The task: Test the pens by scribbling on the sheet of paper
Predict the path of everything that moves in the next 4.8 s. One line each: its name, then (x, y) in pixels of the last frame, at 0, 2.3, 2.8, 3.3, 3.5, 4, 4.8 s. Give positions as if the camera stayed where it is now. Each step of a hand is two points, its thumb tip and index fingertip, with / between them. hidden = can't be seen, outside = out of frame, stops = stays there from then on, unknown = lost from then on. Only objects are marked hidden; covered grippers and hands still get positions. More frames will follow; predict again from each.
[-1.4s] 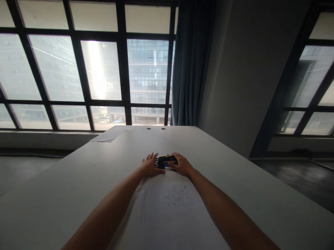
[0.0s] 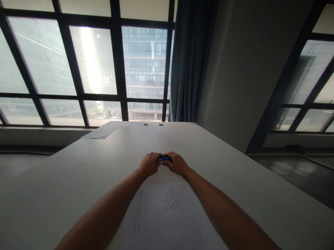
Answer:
left hand: (161, 160)/(163, 156) (165, 169)/(163, 154) (164, 165)/(165, 155) (162, 167)/(161, 155) (156, 168)/(156, 155) (151, 167)/(149, 162) (151, 167)/(151, 168)

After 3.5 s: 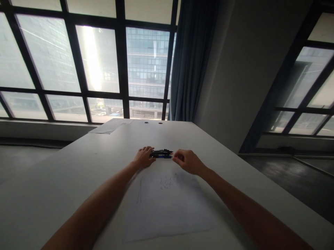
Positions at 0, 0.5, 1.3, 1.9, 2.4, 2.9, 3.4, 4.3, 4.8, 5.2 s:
left hand: (155, 159)/(155, 149) (151, 158)/(149, 154) (151, 157)/(151, 159) (150, 157)/(148, 155) (150, 157)/(149, 155) (151, 157)/(151, 157) (154, 154)/(155, 153) (163, 169)/(161, 165) (157, 161)/(157, 161) (158, 160)/(160, 156)
right hand: (173, 161)/(174, 161) (173, 158)/(173, 157) (173, 157)/(173, 157) (172, 157)/(171, 156) (172, 158)/(171, 157) (172, 158)/(172, 159) (173, 152)/(172, 155) (166, 164)/(164, 162) (169, 154)/(167, 156) (167, 157)/(166, 160)

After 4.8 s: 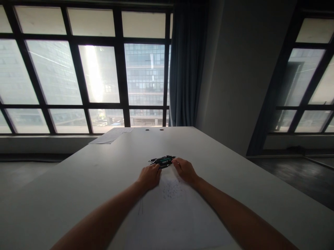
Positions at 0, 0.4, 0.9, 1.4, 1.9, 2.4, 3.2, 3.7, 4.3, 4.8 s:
dark click pen: hidden hidden hidden (164, 167) (164, 167) (161, 169) (156, 173) stops
left hand: (161, 170)/(160, 171) (161, 169)/(163, 164) (163, 169)/(163, 165) (163, 169)/(163, 165) (162, 169)/(162, 167) (164, 168)/(165, 163) (167, 173)/(164, 172) stops
right hand: (173, 162)/(171, 164) (171, 165)/(170, 168) (170, 166)/(168, 167) (171, 166)/(169, 168) (174, 164)/(172, 164) (172, 164)/(171, 167) (168, 170)/(168, 175) (168, 171)/(166, 172) (168, 170)/(169, 173) (168, 170)/(170, 175)

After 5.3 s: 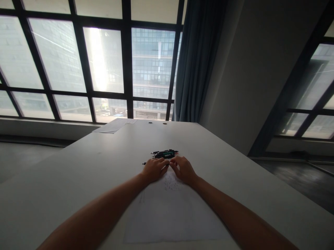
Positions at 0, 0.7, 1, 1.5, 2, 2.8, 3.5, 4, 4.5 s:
dark click pen: (157, 163) (156, 164) (156, 164) (155, 164) (153, 163) (154, 163) (154, 163) (153, 164) (150, 164)
right hand: (171, 164)/(171, 165) (170, 164)/(171, 168) (170, 165)/(170, 164) (171, 165)/(171, 164) (172, 164)/(170, 164) (170, 164)/(170, 165) (171, 163)/(169, 165) (174, 162)/(172, 162) (180, 162)/(179, 163)

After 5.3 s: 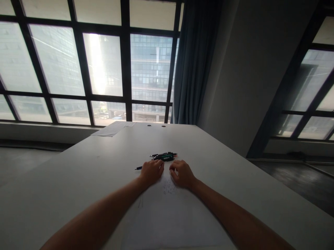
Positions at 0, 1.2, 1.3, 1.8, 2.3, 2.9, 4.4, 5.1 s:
right hand: (172, 171)/(171, 172) (173, 168)/(172, 168) (174, 167)/(173, 168) (172, 169)/(171, 169) (172, 167)/(172, 169) (171, 168)/(171, 169) (171, 167)/(168, 168) (177, 162)/(176, 164)

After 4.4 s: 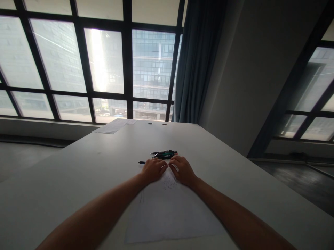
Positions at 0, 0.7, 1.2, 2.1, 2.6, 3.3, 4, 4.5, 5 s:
thin pen refill: hidden (173, 161) (170, 165) (172, 167) (172, 168) (174, 169) (173, 169) (172, 171) (173, 165)
left hand: (167, 165)/(165, 167) (161, 159)/(161, 159) (163, 162)/(163, 162) (160, 165)/(169, 160) (163, 165)/(172, 163) (153, 168)/(160, 168) (154, 166)/(157, 165) (154, 167)/(156, 166) (155, 165)/(157, 163)
right hand: (171, 165)/(169, 165) (178, 160)/(176, 162) (175, 168)/(175, 168) (177, 163)/(174, 162) (172, 165)/(170, 164) (181, 168)/(180, 168) (180, 169)/(180, 169) (181, 170)/(180, 172) (183, 165)/(180, 167)

